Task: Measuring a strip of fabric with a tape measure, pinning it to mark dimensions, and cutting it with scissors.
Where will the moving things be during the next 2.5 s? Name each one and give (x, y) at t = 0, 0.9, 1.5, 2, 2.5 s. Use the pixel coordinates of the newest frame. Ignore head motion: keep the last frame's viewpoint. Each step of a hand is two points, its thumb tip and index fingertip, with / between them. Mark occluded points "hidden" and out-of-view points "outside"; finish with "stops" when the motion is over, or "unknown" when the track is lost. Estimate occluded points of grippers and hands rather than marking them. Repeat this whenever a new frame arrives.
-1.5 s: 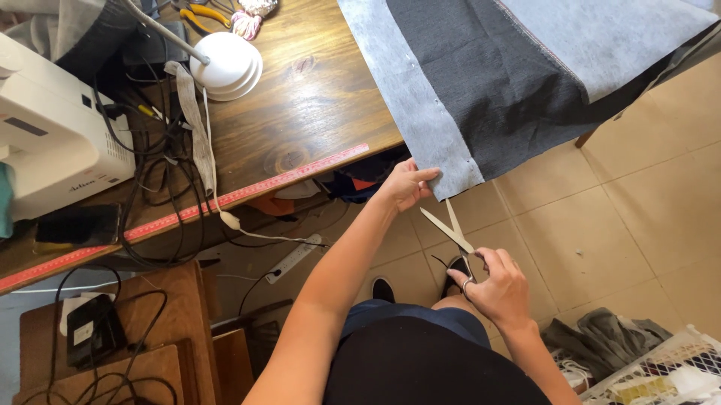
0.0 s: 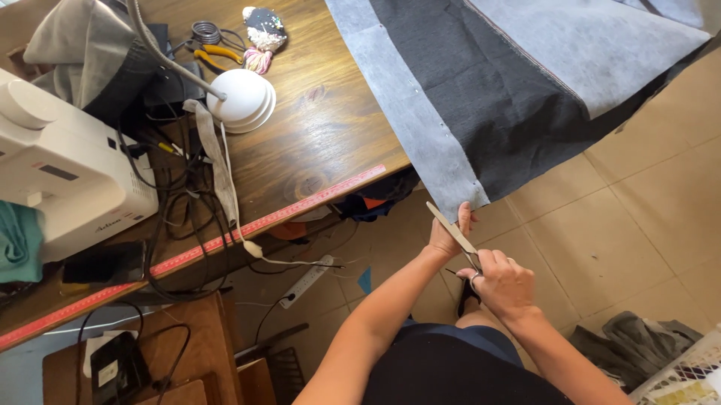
metal fabric scissors: (462, 242) (461, 227) (452, 215) (446, 205) (439, 197)
left hand: (468, 205)/(477, 222) (486, 214)/(482, 231) (457, 242)/(486, 232) (490, 239)/(491, 232) (478, 253)/(467, 249)
right hand: (459, 277)/(484, 264) (455, 256)/(480, 239) (451, 240)/(472, 237) (436, 239)/(467, 224) (432, 226)/(460, 214)

